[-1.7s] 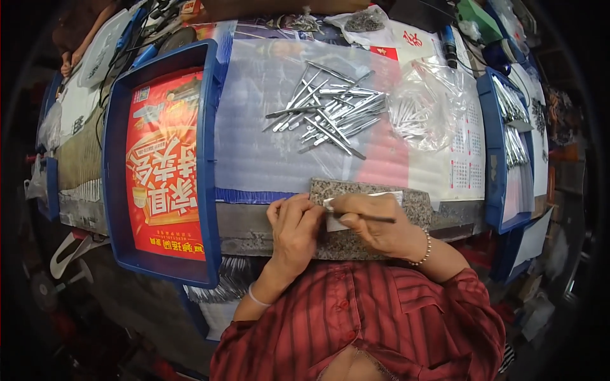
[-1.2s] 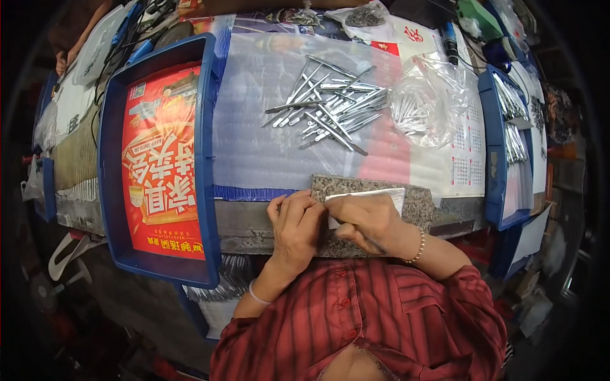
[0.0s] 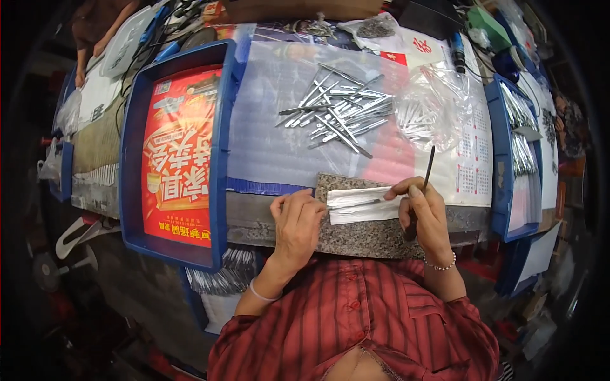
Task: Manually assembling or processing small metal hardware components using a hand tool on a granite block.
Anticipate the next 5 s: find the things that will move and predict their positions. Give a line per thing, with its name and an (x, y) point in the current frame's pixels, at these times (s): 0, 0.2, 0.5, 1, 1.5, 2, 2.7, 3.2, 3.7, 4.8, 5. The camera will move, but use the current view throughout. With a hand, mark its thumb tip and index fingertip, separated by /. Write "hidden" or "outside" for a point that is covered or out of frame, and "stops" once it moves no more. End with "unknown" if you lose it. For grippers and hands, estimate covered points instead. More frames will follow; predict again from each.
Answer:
dark-handled screwdriver-like tool: (422, 193) (411, 196) (395, 207) (363, 227) (370, 239) (407, 221) (365, 232) (360, 236) (356, 232) (345, 239) (344, 238)
slim silver metal piece: (355, 205) (345, 216) (279, 269) (207, 290) hidden hidden hidden hidden hidden hidden hidden
left hand: (320, 213)/(321, 207) (310, 227)/(309, 224) (262, 285)/(259, 284) (218, 292)/(217, 291) outside outside (254, 287)/(255, 284) (252, 266)/(258, 269) (247, 265)/(251, 264) (247, 265)/(247, 261) (242, 270)/(241, 268)
right hand: (415, 187)/(398, 190) (398, 191)/(385, 197) (378, 211)/(372, 215) (346, 234)/(344, 234) (354, 248)/(348, 242) (389, 234)/(384, 230) (355, 243)/(352, 241) (352, 248)/(350, 244) (352, 245)/(349, 239) (342, 250)/(339, 242) (342, 250)/(338, 242)

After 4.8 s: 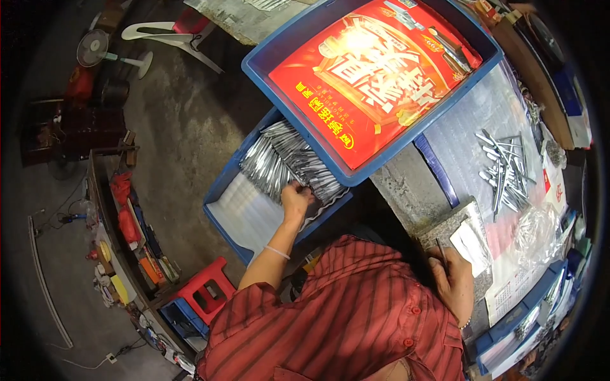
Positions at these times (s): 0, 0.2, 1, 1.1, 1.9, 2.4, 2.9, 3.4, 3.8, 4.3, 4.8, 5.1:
dark-handled screwdriver-like tool: (443, 257) (442, 255) (438, 253) (437, 251) (465, 270) (470, 288) (505, 278) (521, 243) (517, 225) (502, 284) (511, 284) (512, 298)
slim silver metal piece: (301, 187) (302, 187) (287, 199) (287, 204) hidden hidden hidden hidden hidden hidden hidden hidden
slim silver metal piece: hidden hidden hidden hidden hidden (489, 142) (479, 274) (476, 262) (467, 249) (491, 258) (476, 287) (476, 292)
small white plastic insert: hidden hidden hidden hidden hidden hidden hidden hidden hidden (502, 263) (502, 272) (506, 285)
left hand: (307, 188)/(310, 185) (301, 188)/(301, 185) (286, 207)/(286, 202) (282, 213)/(282, 208) (436, 206)/(446, 199) (479, 141)/(480, 137) (469, 275)/(481, 272) (469, 260)/(475, 255) (459, 245)/(466, 239) (493, 259)/(504, 256) (487, 273)/(485, 272) (486, 274)/(487, 274)
right hand: (434, 262)/(435, 254) (433, 262)/(435, 253) (431, 259)/(432, 251) (429, 257)/(432, 249) (452, 275)/(448, 268) (461, 290)/(459, 283) (493, 275)/(488, 275) (515, 254)/(517, 252) (514, 246)/(517, 242) (498, 285)/(506, 282) (495, 282)/(502, 271) (497, 285)/(501, 282)

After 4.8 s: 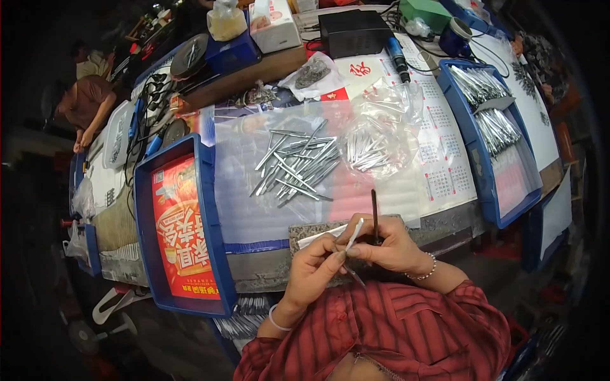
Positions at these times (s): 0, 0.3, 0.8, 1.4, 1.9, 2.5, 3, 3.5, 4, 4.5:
dark-handled screwdriver-like tool: (376, 224) (397, 223) (371, 264) (359, 296) (375, 280) (391, 266) (360, 253) (352, 270) (343, 248) (325, 273)
slim silver metal piece: (349, 271) (356, 271) (339, 259) (333, 260) (339, 262) (336, 240) (335, 239) (324, 245) (321, 245) (315, 247)
small white plastic insert: (355, 233) (371, 234) (337, 252) (330, 257) hidden hidden hidden hidden hidden hidden
left hand: (342, 255)/(345, 252) (343, 255)/(350, 249) (313, 242)/(328, 235) (316, 251)/(329, 247) (319, 266)/(319, 264) (317, 251)/(315, 247) (314, 252)/(314, 245) (305, 255)/(303, 248) stops
right hand: (350, 254)/(344, 241) (360, 248)/(359, 242) (360, 267)/(345, 250) (352, 273)/(340, 265) (364, 269)/(363, 253) (363, 260)/(360, 247) (354, 258)/(344, 243) (319, 272)/(315, 256) (324, 251)/(325, 240) (308, 282)/(304, 259)

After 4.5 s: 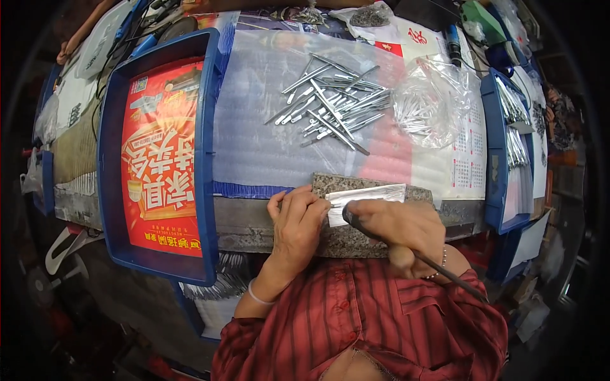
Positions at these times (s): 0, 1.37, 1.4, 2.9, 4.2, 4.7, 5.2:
dark-handled screwdriver-like tool: (400, 246) (432, 201) (426, 202) (372, 228) (412, 226) (394, 227) (420, 188)
slim silver metal piece: (339, 205) (283, 265) (273, 269) hidden hidden hidden hidden
slim silver metal piece: hidden hidden hidden hidden (304, 76) (304, 79) (388, 192)
left hand: (321, 211)/(324, 204) (266, 278)/(262, 278) (258, 286)/(255, 285) (277, 274)/(274, 273) (294, 81)/(287, 78) (292, 90)/(288, 88) (390, 207)/(395, 195)
right hand: (380, 257)/(363, 222) (424, 191)/(405, 194) (419, 193)/(400, 197) (364, 248)/(361, 236) (407, 243)/(402, 232) (392, 243)/(388, 231) (398, 213)/(388, 210)

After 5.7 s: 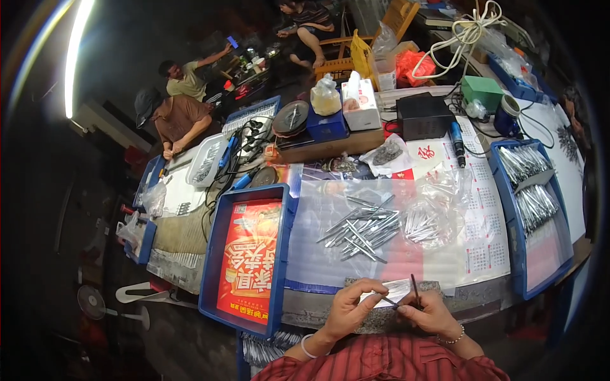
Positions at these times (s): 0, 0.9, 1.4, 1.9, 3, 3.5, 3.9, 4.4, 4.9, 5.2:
dark-handled screwdriver-like tool: (417, 295) (420, 223) (413, 223) (425, 231) (411, 295) (405, 307) (392, 319) (383, 331) (391, 334) (415, 300)
slim silver metal piece: (385, 298) (368, 313) (360, 309) (361, 309) (372, 316) (372, 315) (369, 308) (367, 306) (372, 317) (377, 294)
small white plastic insert: hidden hidden hidden hidden (381, 311) (374, 306) (366, 302) (365, 303) hidden hidden
left hand: (378, 297)/(383, 291) (357, 305)/(361, 302) (349, 301)/(355, 297) (353, 300)/(358, 295) (363, 299)/(366, 297) (355, 295)/(361, 294) (351, 293)/(361, 292) (356, 296)/(364, 296) (360, 317)/(361, 311) (358, 298)/(358, 295)
right hand: (400, 309)/(398, 312) (431, 236)/(430, 231) (430, 233)/(429, 229) (426, 247)/(429, 240) (392, 305)/(389, 303) (386, 319)/(383, 308) (384, 322)/(376, 309) (380, 322)/(372, 308) (390, 320)/(384, 312) (410, 300)/(404, 288)

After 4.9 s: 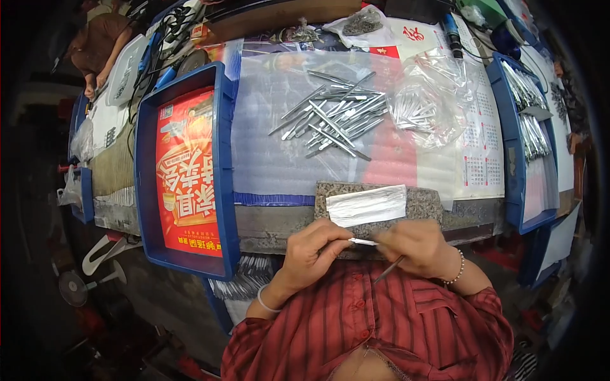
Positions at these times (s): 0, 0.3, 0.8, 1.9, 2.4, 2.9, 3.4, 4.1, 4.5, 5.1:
dark-handled screwdriver-like tool: (391, 267) (430, 227) (449, 258) (389, 245) (384, 216) (388, 248) (397, 215) (431, 214) (381, 336) (348, 347)
slim silver metal piece: (362, 242) (361, 206) (361, 208) (355, 209) (349, 212) (352, 210) (352, 209) (357, 207) (338, 217) (234, 298)
left hand: (345, 241)/(345, 234) (336, 212)/(335, 208) (337, 215)/(337, 209) (327, 219)/(328, 211) (328, 218)/(329, 210) (328, 216)/(328, 210) (328, 217)/(329, 210) (328, 215)/(326, 209) (309, 230)/(306, 228) (238, 307)/(238, 307)
right hand: (386, 246)/(379, 236) (428, 228)/(408, 204) (434, 276)/(426, 229) (357, 234)/(356, 216) (373, 217)/(364, 201) (375, 253)/(366, 222) (381, 212)/(373, 196) (433, 204)/(411, 205) outside outside

